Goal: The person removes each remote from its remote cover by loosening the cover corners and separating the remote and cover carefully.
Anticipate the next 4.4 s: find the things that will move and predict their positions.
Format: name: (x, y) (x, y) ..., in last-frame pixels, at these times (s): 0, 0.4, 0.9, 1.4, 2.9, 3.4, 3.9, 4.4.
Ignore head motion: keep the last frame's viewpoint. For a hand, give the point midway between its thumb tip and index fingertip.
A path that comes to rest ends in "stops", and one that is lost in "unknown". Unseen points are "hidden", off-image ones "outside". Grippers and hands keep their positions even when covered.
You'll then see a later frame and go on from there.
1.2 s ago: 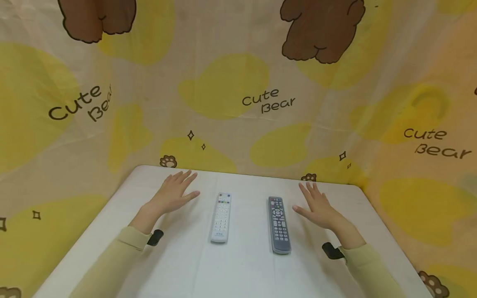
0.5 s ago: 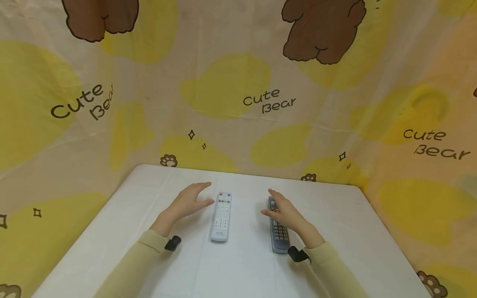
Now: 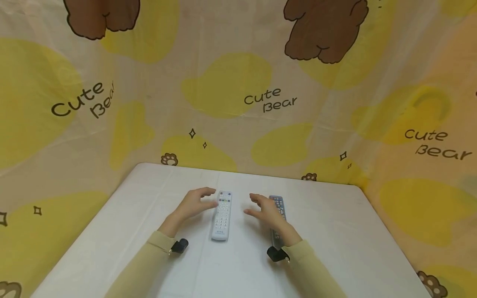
white remote control: (222, 215) (222, 215) (222, 215) (222, 214) (226, 195) (228, 189) (229, 194) (229, 196)
translucent silicone remote cover: (221, 219) (221, 219) (221, 218) (222, 218) (225, 198) (227, 192) (229, 196) (228, 200)
left hand: (214, 197) (215, 203) (216, 206) (216, 206) (220, 191) stops
right hand: (244, 203) (234, 205) (228, 206) (227, 207) (230, 193) (231, 193) (233, 190) (233, 194)

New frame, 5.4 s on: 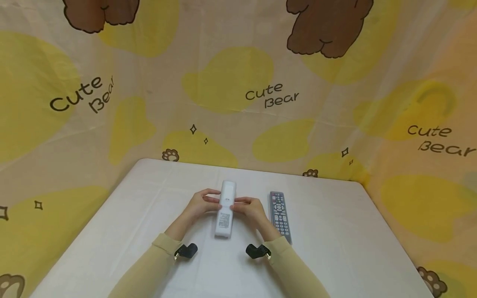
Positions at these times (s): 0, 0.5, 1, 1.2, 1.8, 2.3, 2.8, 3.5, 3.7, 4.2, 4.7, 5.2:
left hand: (218, 200) (216, 206) (216, 207) (215, 207) (217, 193) (219, 193) (220, 190) (222, 186) stops
right hand: (230, 204) (228, 209) (228, 210) (228, 210) (232, 200) (231, 199) (232, 196) (232, 188) stops

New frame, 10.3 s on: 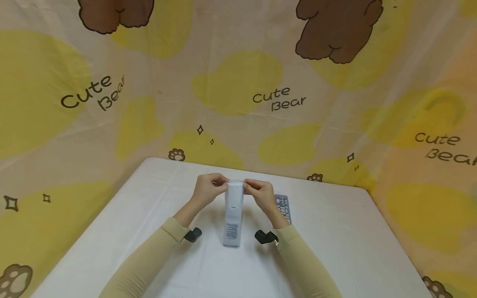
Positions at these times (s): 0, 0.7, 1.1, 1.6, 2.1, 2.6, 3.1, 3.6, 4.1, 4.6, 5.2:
white remote control: (233, 213) (232, 205) stops
translucent silicone remote cover: (233, 216) (232, 208) (233, 204) (232, 206) (233, 208) (233, 211) (234, 213) stops
left hand: (225, 183) (225, 177) (226, 177) (225, 180) (224, 185) (225, 189) (224, 196) (224, 198) (225, 200) (224, 201) (224, 203)
right hand: (241, 184) (241, 179) (241, 179) (241, 182) (242, 186) (243, 191) (242, 198) (243, 200) (242, 202) (242, 203) (241, 205)

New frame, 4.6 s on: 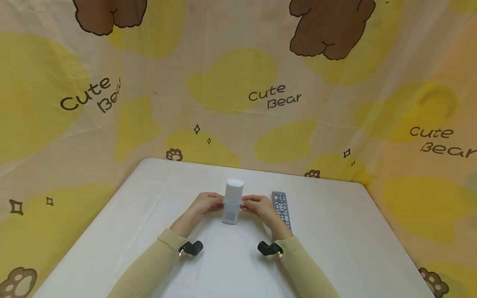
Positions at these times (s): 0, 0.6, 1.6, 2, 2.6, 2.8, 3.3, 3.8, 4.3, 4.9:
right hand: (240, 201) (240, 203) (239, 207) (239, 207) (239, 207) (239, 207) (240, 208) (239, 209) stops

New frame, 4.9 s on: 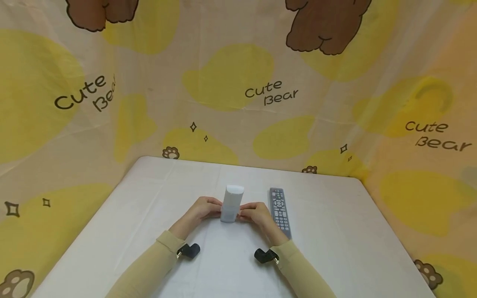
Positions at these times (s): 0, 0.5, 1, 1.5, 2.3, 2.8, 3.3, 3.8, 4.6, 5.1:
white remote control: (232, 203) (234, 201) (233, 201) (231, 199) (231, 198) (232, 198) (232, 191) stops
translucent silicone remote cover: (229, 215) (230, 214) (229, 214) (229, 213) (228, 213) (228, 213) (219, 198) (216, 197) stops
left hand: (221, 208) (222, 207) (222, 205) (220, 205) (220, 203) (219, 200) (211, 191) (208, 191) stops
right hand: (236, 211) (238, 211) (237, 209) (237, 206) (235, 180) (234, 183) (244, 185) (243, 188) (245, 187) (248, 185)

